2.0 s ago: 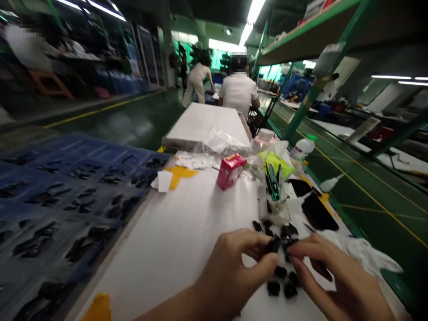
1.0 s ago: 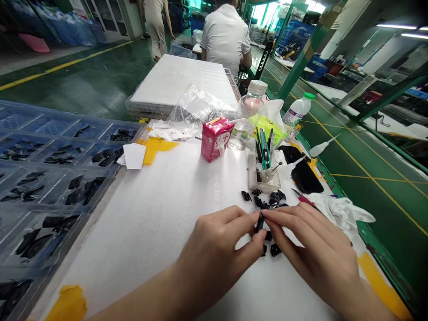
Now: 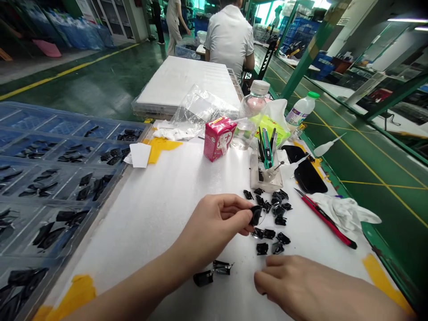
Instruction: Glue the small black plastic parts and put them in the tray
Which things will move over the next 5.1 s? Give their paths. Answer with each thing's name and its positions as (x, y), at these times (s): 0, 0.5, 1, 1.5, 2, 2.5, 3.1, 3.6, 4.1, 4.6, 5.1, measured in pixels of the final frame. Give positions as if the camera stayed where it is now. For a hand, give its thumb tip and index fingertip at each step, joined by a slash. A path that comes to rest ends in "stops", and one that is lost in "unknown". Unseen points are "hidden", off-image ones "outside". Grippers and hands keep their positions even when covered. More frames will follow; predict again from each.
small black plastic shell with wire: (255, 215) (253, 217) (252, 220) (249, 216) (208, 198) (204, 200) stops
small black plastic shell with wire: (222, 267) (222, 267) (222, 267) (222, 267) (222, 267) (230, 272) (278, 236) (264, 221) (266, 232) (267, 234) (268, 235)
white glue squeeze bottle: (289, 170) (289, 170) (289, 170) (289, 170) (293, 172) (306, 176) (331, 213) (308, 222) (370, 259) (363, 256) (364, 257)
left hand: (254, 213)/(257, 215) (251, 214)/(254, 216) (249, 217)/(251, 223) (246, 209)/(251, 215) (207, 210)/(207, 195) (215, 273)/(229, 260) (264, 233)/(272, 232) (275, 232)/(271, 216) (275, 246)/(273, 229) (279, 249)/(273, 229) (278, 251)/(275, 231)
right hand: (272, 314)/(272, 308) (273, 290)/(269, 304) (270, 296)/(268, 300) (275, 294)/(276, 294) (284, 176)/(291, 174) (293, 179)/(297, 169) (311, 207)/(310, 191) (295, 224)/(296, 204) (352, 246)/(308, 242) (341, 238)/(311, 235) (344, 238)/(314, 231)

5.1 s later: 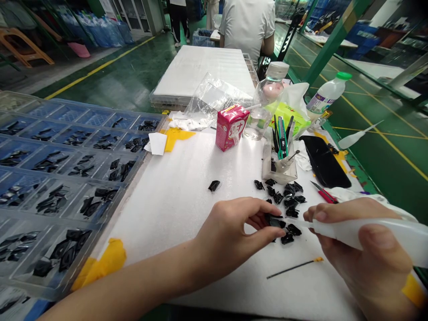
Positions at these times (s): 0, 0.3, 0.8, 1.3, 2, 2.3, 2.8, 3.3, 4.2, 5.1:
small black plastic shell with wire: (275, 220) (274, 219) (272, 218) (272, 218) (270, 211) (263, 201) (259, 194) (256, 191) (254, 187) (253, 187)
white glue squeeze bottle: (372, 237) (371, 236) (374, 235) (373, 234) (356, 161) (310, 169) hidden hidden (311, 168) (311, 168)
thin metal applicator pin: (290, 159) (290, 159) (290, 159) (290, 159) (290, 159) (290, 159) (290, 159) (305, 181) (282, 204) (307, 160)
left hand: (285, 236)/(282, 217) (285, 236)/(282, 216) (284, 234)/(281, 216) (285, 234)/(280, 214) (276, 222)/(275, 208) (272, 209)/(269, 198) (270, 203)/(266, 192) (268, 201)/(264, 191) (265, 195)/(260, 185) (263, 194)/(259, 185)
right hand: (358, 227)/(324, 219) (358, 228)/(325, 222) (364, 226)/(330, 222) (363, 229)/(326, 224) (337, 161)/(341, 136) (302, 169)/(301, 165) (307, 159)/(311, 151) (335, 156)/(340, 167) (285, 176)/(292, 185) (327, 154)/(335, 155)

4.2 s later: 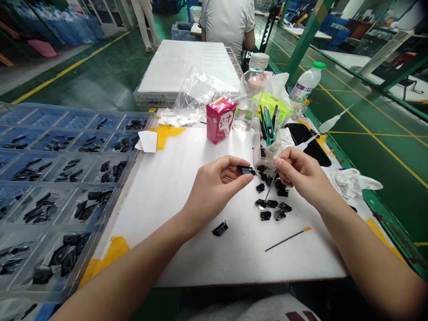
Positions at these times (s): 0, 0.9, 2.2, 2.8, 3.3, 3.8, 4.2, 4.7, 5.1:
small black plastic shell with wire: (245, 170) (246, 170) (244, 167) (262, 183) (262, 187) (262, 187) (264, 194) (267, 195) (270, 196)
thin metal applicator pin: (272, 184) (289, 141) (276, 142) stops
small black plastic cap piece: (261, 203) (261, 203) (262, 203) (278, 193) (276, 193) (276, 192) (274, 193) stops
left hand: (256, 176)/(251, 168) (255, 176)/(250, 170) (252, 174)/(250, 166) (263, 194)/(268, 180) (258, 192)/(272, 185) (257, 191)/(270, 184) (258, 197)/(274, 193) (262, 200)/(276, 191) (262, 198)/(276, 192)
right hand: (272, 159)/(280, 167) (306, 134)/(312, 135) (264, 204)/(267, 205) (293, 195)/(280, 197) (292, 197)/(279, 197) (294, 196)/(280, 199) (289, 195)/(277, 200) (286, 198)/(275, 198) (285, 198)/(275, 195)

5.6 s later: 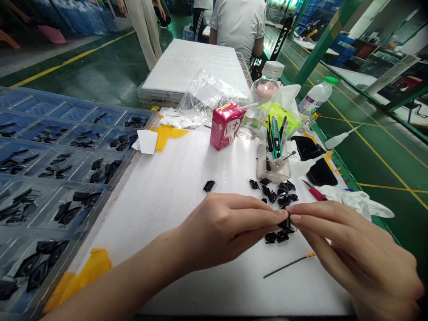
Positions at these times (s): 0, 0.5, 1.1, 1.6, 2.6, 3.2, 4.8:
small black plastic shell with wire: (285, 220) (278, 219) (276, 221) (276, 235) (267, 208) (258, 188) (263, 219)
left hand: (274, 227)/(288, 221) (279, 226)/(287, 223) (281, 214)/(274, 225) (274, 229)/(274, 239) (274, 214)/(271, 215) (270, 201)/(258, 191) (264, 229)/(269, 223)
right hand: (301, 223)/(289, 223) (279, 231)/(273, 220) (281, 234)/(277, 217) (295, 235)/(275, 239) (275, 220)/(272, 217) (279, 275)/(273, 288) unknown

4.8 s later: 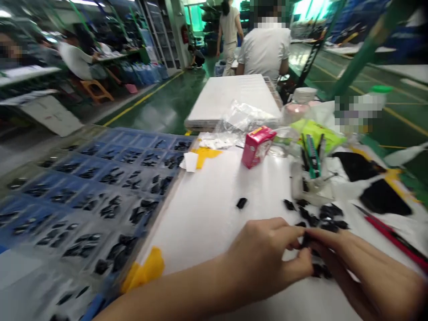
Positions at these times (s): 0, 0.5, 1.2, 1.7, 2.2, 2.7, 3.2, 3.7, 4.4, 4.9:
small black plastic shell with wire: (304, 241) (309, 243) (304, 230) (290, 215) (226, 188) stops
small black plastic shell with wire: (256, 265) (256, 265) (256, 265) (256, 265) (256, 265) (260, 264) (289, 254) (297, 224) (305, 232) (307, 234)
white glue squeeze bottle: (357, 188) (357, 188) (357, 188) (357, 188) (357, 188) (357, 188) (357, 188) (357, 188) outside (424, 278)
small black plastic cap piece: (319, 265) (319, 265) (319, 265) (319, 265) (319, 265) (316, 269) (301, 242) hidden hidden hidden
left hand: (307, 253)/(313, 248) (309, 252)/(318, 254) (306, 231)/(306, 233) (293, 211)/(295, 218) (222, 185)/(224, 189) (250, 270)/(254, 263) (281, 255)/(293, 266) (309, 232)/(314, 229) (317, 248)/(317, 232) (317, 249)/(321, 237)

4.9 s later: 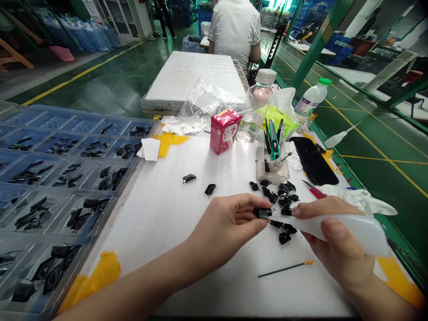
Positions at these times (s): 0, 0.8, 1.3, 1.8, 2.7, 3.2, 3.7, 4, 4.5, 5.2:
small black plastic shell with wire: (263, 212) (263, 214) (263, 215) (263, 214) (261, 210) (248, 192) (247, 194) (240, 187) stops
white glue squeeze bottle: (341, 232) hidden hidden (358, 234) (383, 192) (300, 164) (294, 166) stops
thin metal applicator pin: (284, 160) (284, 160) (284, 160) (284, 160) (284, 160) (284, 160) (334, 155) (266, 196) (271, 181) (296, 171)
left hand: (271, 224)/(275, 213) (272, 226)/(277, 215) (273, 226)/(277, 215) (273, 225)/(276, 215) (270, 221)/(272, 211) (258, 199)/(257, 188) (259, 200)/(258, 190) (254, 194)/(254, 184) stops

